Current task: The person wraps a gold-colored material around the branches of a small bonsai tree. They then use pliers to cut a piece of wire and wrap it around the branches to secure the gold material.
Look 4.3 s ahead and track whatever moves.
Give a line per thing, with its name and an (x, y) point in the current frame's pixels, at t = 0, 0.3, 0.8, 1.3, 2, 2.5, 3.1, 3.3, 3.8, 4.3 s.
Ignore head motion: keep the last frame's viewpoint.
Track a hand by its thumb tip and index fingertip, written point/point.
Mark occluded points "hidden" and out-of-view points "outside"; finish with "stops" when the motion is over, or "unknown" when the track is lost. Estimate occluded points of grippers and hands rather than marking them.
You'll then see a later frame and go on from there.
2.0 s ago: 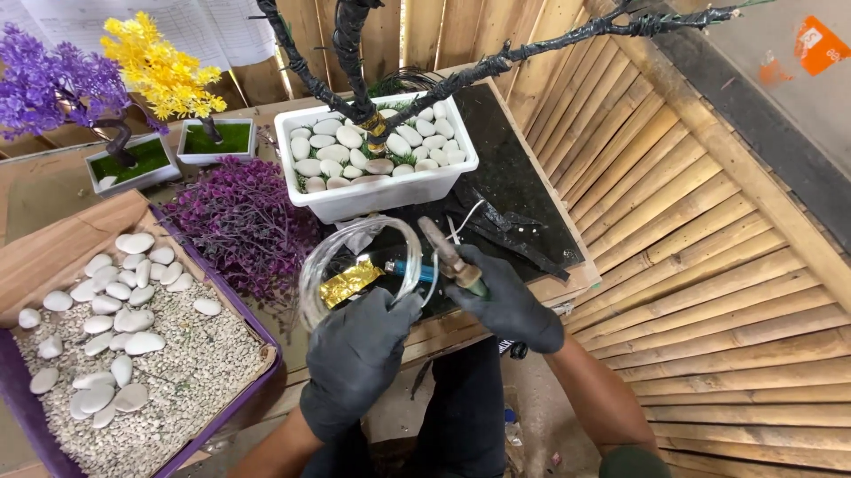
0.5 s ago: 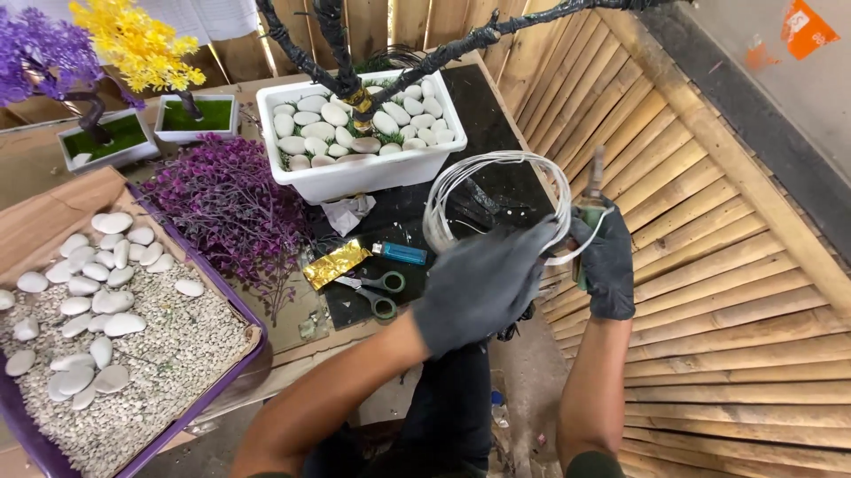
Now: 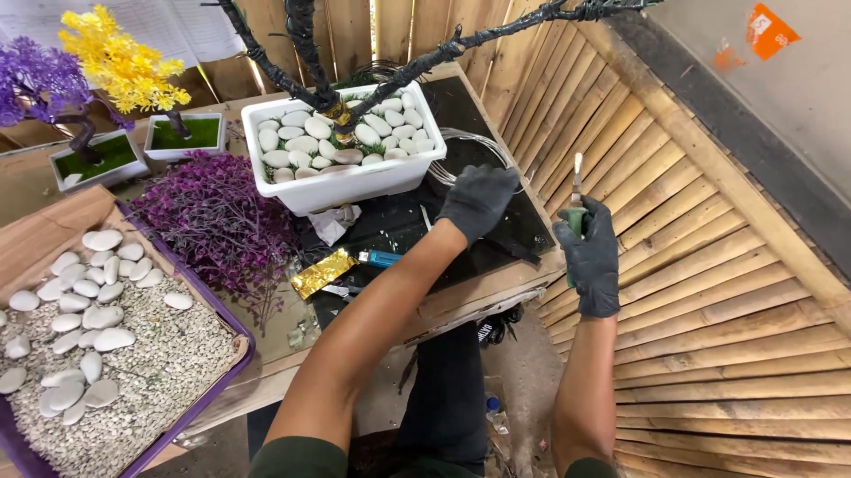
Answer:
coil of white wire: (468, 162) (447, 162) stops
pliers with green and yellow handles: (576, 215) (512, 196) (488, 194) (484, 204) stops
gold foil strip: (322, 272) (322, 272) (322, 272) (346, 253) (383, 223) (430, 190) (413, 220) (414, 200) (394, 97) (396, 89)
short piece of white wire: (441, 226) (451, 233) (460, 239) (369, 222) (321, 227) (392, 240) stops
left hand: (506, 188)/(509, 187) (473, 210)/(470, 202) (456, 232)/(454, 220) (353, 225)/(350, 225) (326, 248)/(328, 238) (391, 237)/(378, 216) (406, 212)/(399, 210) (397, 188)/(397, 198) (382, 120)/(372, 85) (392, 100)/(382, 72)
right hand: (556, 219)/(579, 198) (496, 212)/(512, 176) (483, 205)/(495, 173) (389, 276)/(388, 268) (400, 232)/(401, 229) (443, 206)/(443, 205) (433, 213)/(443, 184) (425, 195)/(423, 195) (407, 102)/(410, 109) (407, 90)/(412, 94)

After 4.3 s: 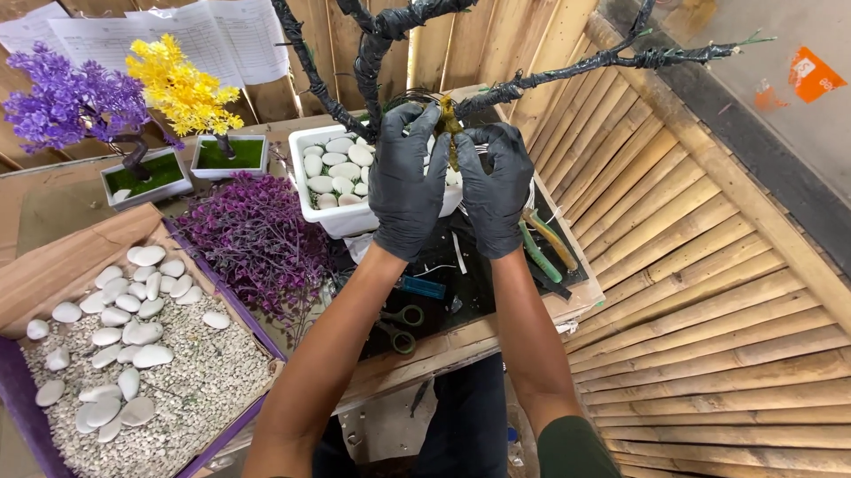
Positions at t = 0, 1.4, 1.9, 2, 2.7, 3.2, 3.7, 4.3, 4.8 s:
left hand: (444, 133)/(437, 106) (427, 125)/(424, 100) (450, 125)/(447, 98) (446, 120)/(446, 98) (451, 116)/(448, 101) (448, 109)/(446, 93) (443, 109)/(443, 93) (447, 113)/(439, 107) (444, 120)/(438, 119)
right hand: (463, 125)/(467, 129) (455, 129)/(463, 128) (462, 121)/(469, 122) (462, 120)/(471, 120) (474, 110)/(483, 103) (456, 92)/(460, 87) (451, 93)/(474, 72) (450, 95)/(467, 91) (445, 126)/(458, 115)

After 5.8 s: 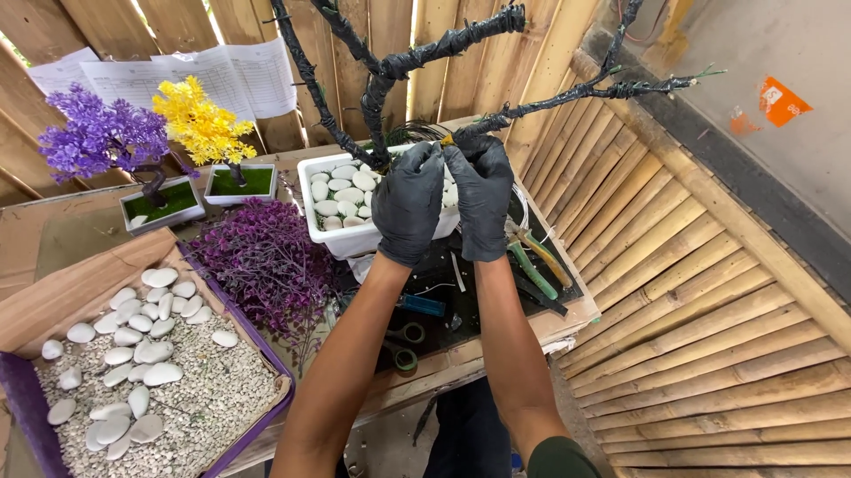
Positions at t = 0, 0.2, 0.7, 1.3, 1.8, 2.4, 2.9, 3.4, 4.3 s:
left hand: (443, 156)/(430, 142) (447, 168)/(444, 151) (443, 147)/(438, 130) (443, 152)/(436, 136) (442, 152)/(436, 129) (442, 152)/(433, 129) (447, 151)/(436, 134) (450, 152)/(441, 127) (444, 151)/(433, 136)

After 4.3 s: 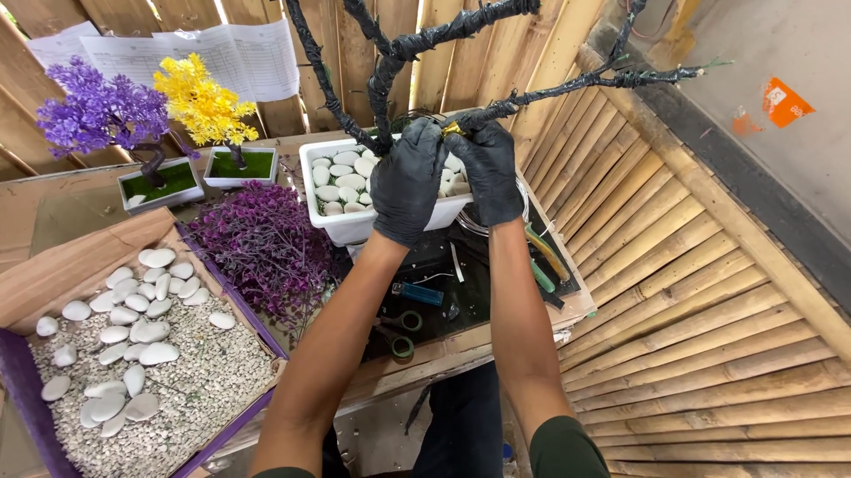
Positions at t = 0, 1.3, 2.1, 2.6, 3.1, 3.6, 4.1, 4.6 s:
short piece of white wire: (435, 276) (491, 192) (455, 143) (451, 140) (451, 138) (449, 133) (451, 128) (456, 128)
right hand: (439, 134)/(444, 124) (492, 205)/(503, 197) (457, 151)/(468, 148) (460, 148)/(461, 142) (458, 146)/(466, 138) (453, 126)/(453, 123) (456, 130)/(459, 120) (458, 128)/(462, 116)

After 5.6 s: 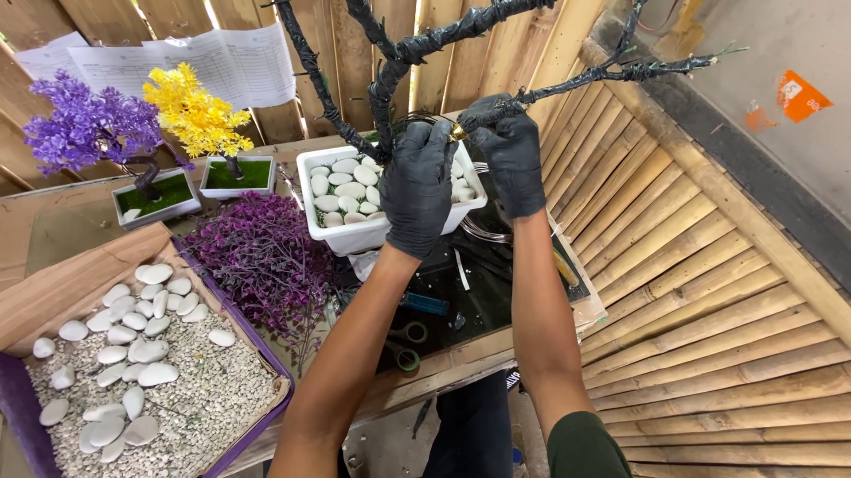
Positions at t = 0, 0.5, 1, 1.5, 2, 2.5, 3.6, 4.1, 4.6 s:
left hand: (457, 141)/(449, 119) (464, 142)/(450, 119) (458, 143)/(446, 122) (462, 140)/(448, 122) (461, 142)/(447, 127) (444, 145)/(443, 122) (440, 144)/(441, 132) (439, 148)/(435, 128) (442, 157)/(431, 131)
right hand: (460, 119)/(465, 116) (455, 114)/(453, 131) (461, 128)/(457, 135) (443, 144)/(442, 120) (494, 166)/(491, 149) (449, 137)/(447, 118) (448, 133)/(447, 137) (458, 118)/(464, 129) (428, 140)/(448, 135)

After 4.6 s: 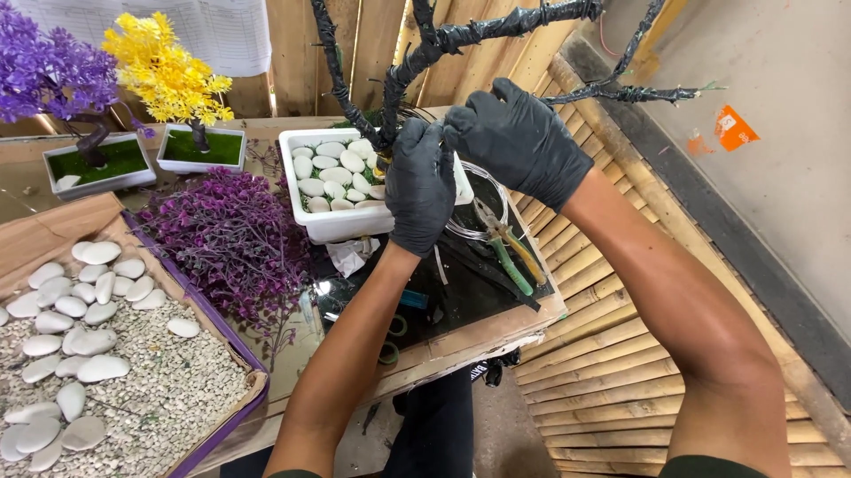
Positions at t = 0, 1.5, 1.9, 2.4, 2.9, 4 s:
pliers with green and yellow handles: (504, 242) (504, 242) (504, 242) (504, 242) (504, 242) (575, 248)
left hand: (444, 151)/(437, 123) (453, 135)/(433, 116) (449, 138)/(432, 111) (446, 141)/(442, 111) (455, 150)/(448, 119) (454, 131)/(463, 123)
right hand: (441, 131)/(460, 129) (451, 119)/(466, 116) (434, 144)/(458, 122) (435, 127)/(459, 115) (514, 214)/(523, 208) (560, 267)/(559, 261)

